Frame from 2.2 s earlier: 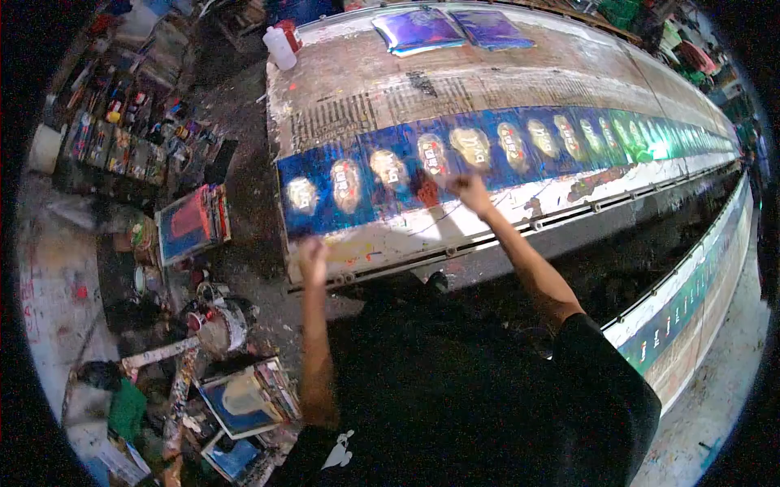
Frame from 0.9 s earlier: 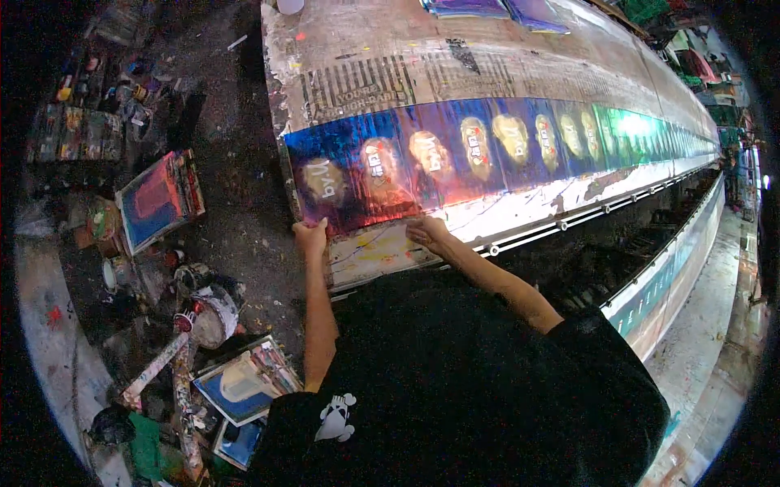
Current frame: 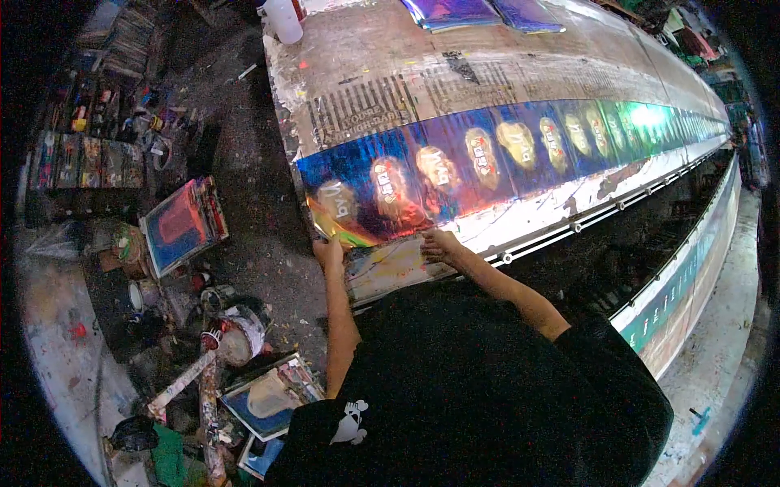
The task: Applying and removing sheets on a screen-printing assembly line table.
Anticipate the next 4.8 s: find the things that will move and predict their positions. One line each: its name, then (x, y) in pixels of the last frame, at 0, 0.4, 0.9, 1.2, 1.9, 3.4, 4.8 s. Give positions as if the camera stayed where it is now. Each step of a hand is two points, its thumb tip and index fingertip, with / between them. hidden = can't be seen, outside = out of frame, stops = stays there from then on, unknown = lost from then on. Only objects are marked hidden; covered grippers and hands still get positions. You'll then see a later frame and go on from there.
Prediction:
bunch of iridescent printed sheets: (362, 192) (354, 192) (341, 196) (370, 181) (446, 166) (529, 143) (559, 134)
left hand: (338, 231)/(332, 237) (331, 229)/(328, 232) (316, 244)/(313, 249) (359, 237)/(352, 234) (402, 209)/(400, 219) (504, 168)/(492, 176) (527, 171)/(525, 178)
right hand: (427, 230)/(435, 240) (411, 219)/(404, 222) (394, 217)/(396, 214) (433, 199)/(433, 199) (496, 183)/(499, 181) (556, 158)/(555, 154) (595, 140)/(596, 127)

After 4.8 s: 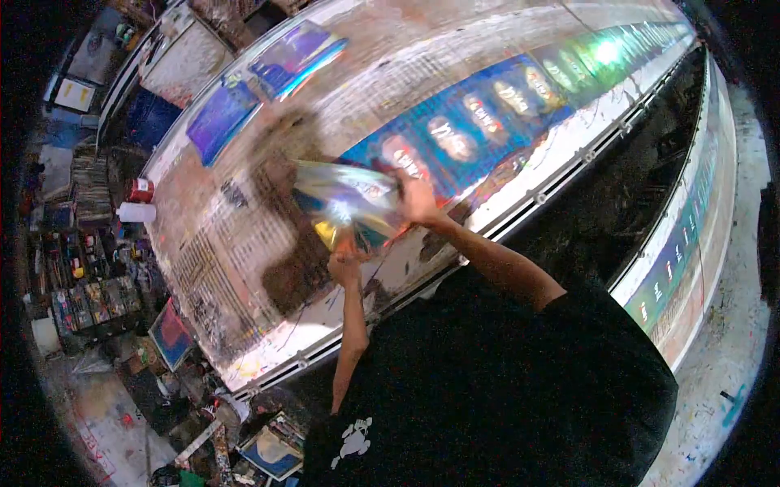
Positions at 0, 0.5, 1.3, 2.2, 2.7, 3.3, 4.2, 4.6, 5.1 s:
bunch of iridescent printed sheets: (351, 207) (377, 182) (388, 185) (459, 134) (472, 116) (511, 104) (519, 102) (520, 109) (557, 57)
left hand: (343, 255)/(347, 261) (353, 236)/(351, 239) (360, 229)/(363, 234) (451, 173)/(426, 174) (476, 132)/(470, 136) (535, 79)/(528, 84) (517, 136)/(511, 142) (506, 140)/(494, 149) (589, 51)/(580, 50)
right hand: (396, 195)/(396, 174) (435, 177)/(432, 167) (435, 184)/(427, 181) (503, 132)/(505, 122) (508, 132)/(507, 126) (527, 141)/(521, 143) (553, 101)/(550, 91) (556, 110)/(551, 101) (562, 89)/(559, 90)

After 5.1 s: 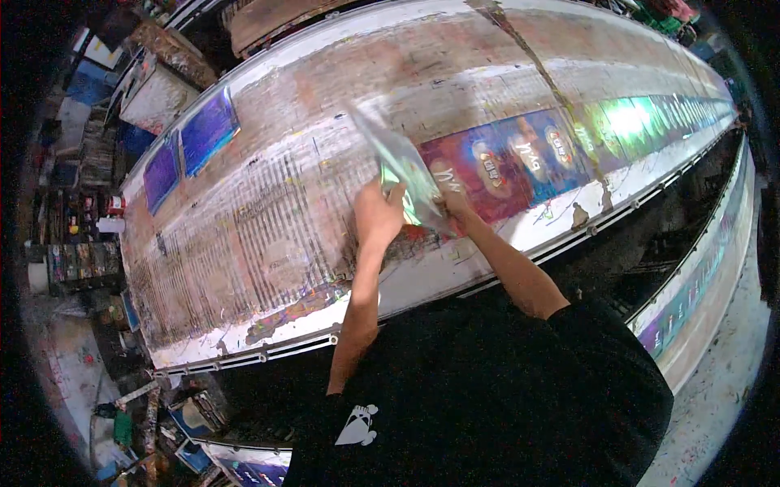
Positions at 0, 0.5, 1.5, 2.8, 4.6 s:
bunch of iridescent printed sheets: (402, 170) (449, 156) (515, 124) (526, 152) (517, 150)
left hand: (402, 184)/(392, 181) (428, 203)/(416, 204) (547, 136)/(536, 132) (512, 191)/(494, 201) (512, 181)/(505, 186)
right hand: (434, 199)/(434, 198) (499, 159)/(503, 152) (517, 174)/(514, 171) (559, 158)/(564, 152) (550, 152)/(553, 135)

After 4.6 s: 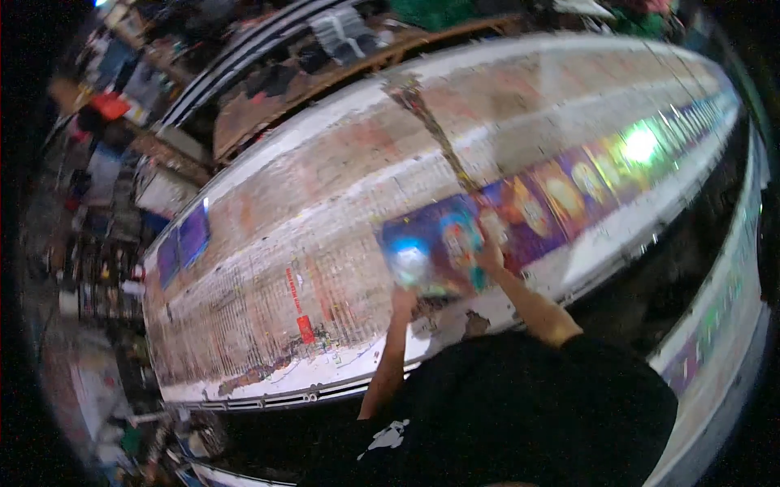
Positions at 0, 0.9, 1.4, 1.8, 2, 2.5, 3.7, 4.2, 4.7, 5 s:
bunch of iridescent printed sheets: (433, 250) (522, 224) (511, 222) (561, 146) (576, 167) (567, 202) (635, 140) (612, 191) (630, 171) (660, 127)
left hand: (419, 283)/(415, 287) (486, 264)/(476, 272) (496, 256)/(495, 260) (584, 165)/(579, 168) (574, 197)/(564, 196) (546, 245)/(536, 249) (636, 165)/(632, 164) (596, 228)/(584, 235) (647, 172)/(643, 172) (684, 141)/(679, 138)
right hand: (479, 248)/(485, 227) (559, 217)/(562, 213) (555, 229)/(558, 223) (575, 193)/(567, 194) (605, 187)/(605, 184) (604, 198)/(606, 191) (647, 156)/(642, 149) (640, 187)/(642, 174) (640, 175)/(638, 176) (661, 163)/(655, 161)

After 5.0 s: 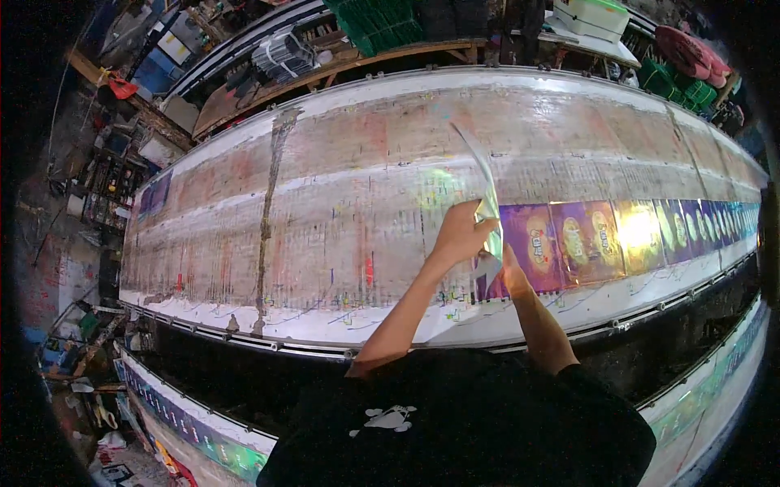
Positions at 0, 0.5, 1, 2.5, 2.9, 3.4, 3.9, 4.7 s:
bunch of iridescent printed sheets: (484, 189) (510, 246) (507, 247) (581, 243) (574, 241) (573, 242) (623, 224) (627, 236)
left hand: (490, 222)/(487, 216) (479, 281)/(462, 279) (470, 282)/(466, 288) (554, 280)/(540, 281) (547, 276)/(527, 281) (551, 267)/(545, 274) (629, 221)/(619, 218) (599, 261)/(590, 261)
right hand: (494, 242)/(489, 236) (548, 249)/(555, 235) (546, 250)/(555, 244) (612, 241)/(616, 227) (601, 241)/(612, 220) (602, 245)/(602, 235) (628, 226)/(625, 228) (648, 237)/(652, 226)

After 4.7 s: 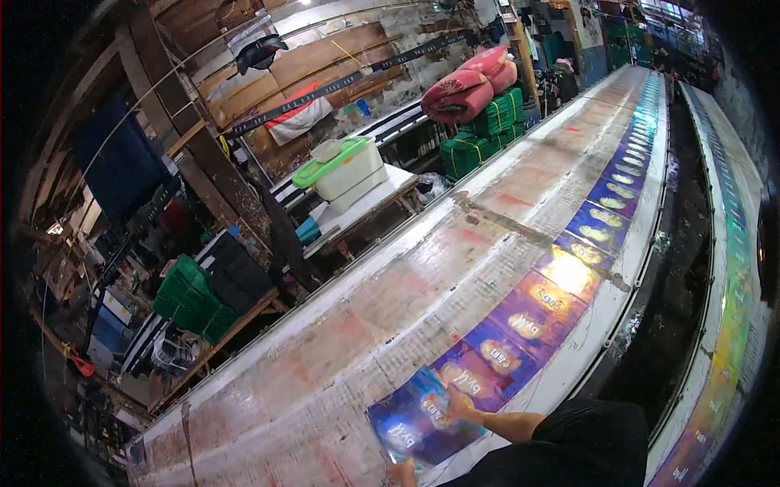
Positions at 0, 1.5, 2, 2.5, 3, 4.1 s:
bunch of iridescent printed sheets: (420, 421) (474, 383) (483, 375) (481, 372) (483, 368) (516, 332)
left hand: (406, 458)/(393, 464) (470, 421)/(449, 433) (465, 421)/(451, 436) (469, 410)/(452, 423) (470, 411)/(467, 411) (507, 371)/(496, 385)
right hand: (438, 411)/(447, 389) (499, 366)/(503, 348) (512, 361)/(514, 347) (512, 356)/(512, 343) (511, 353)/(511, 346) (538, 313)/(535, 298)

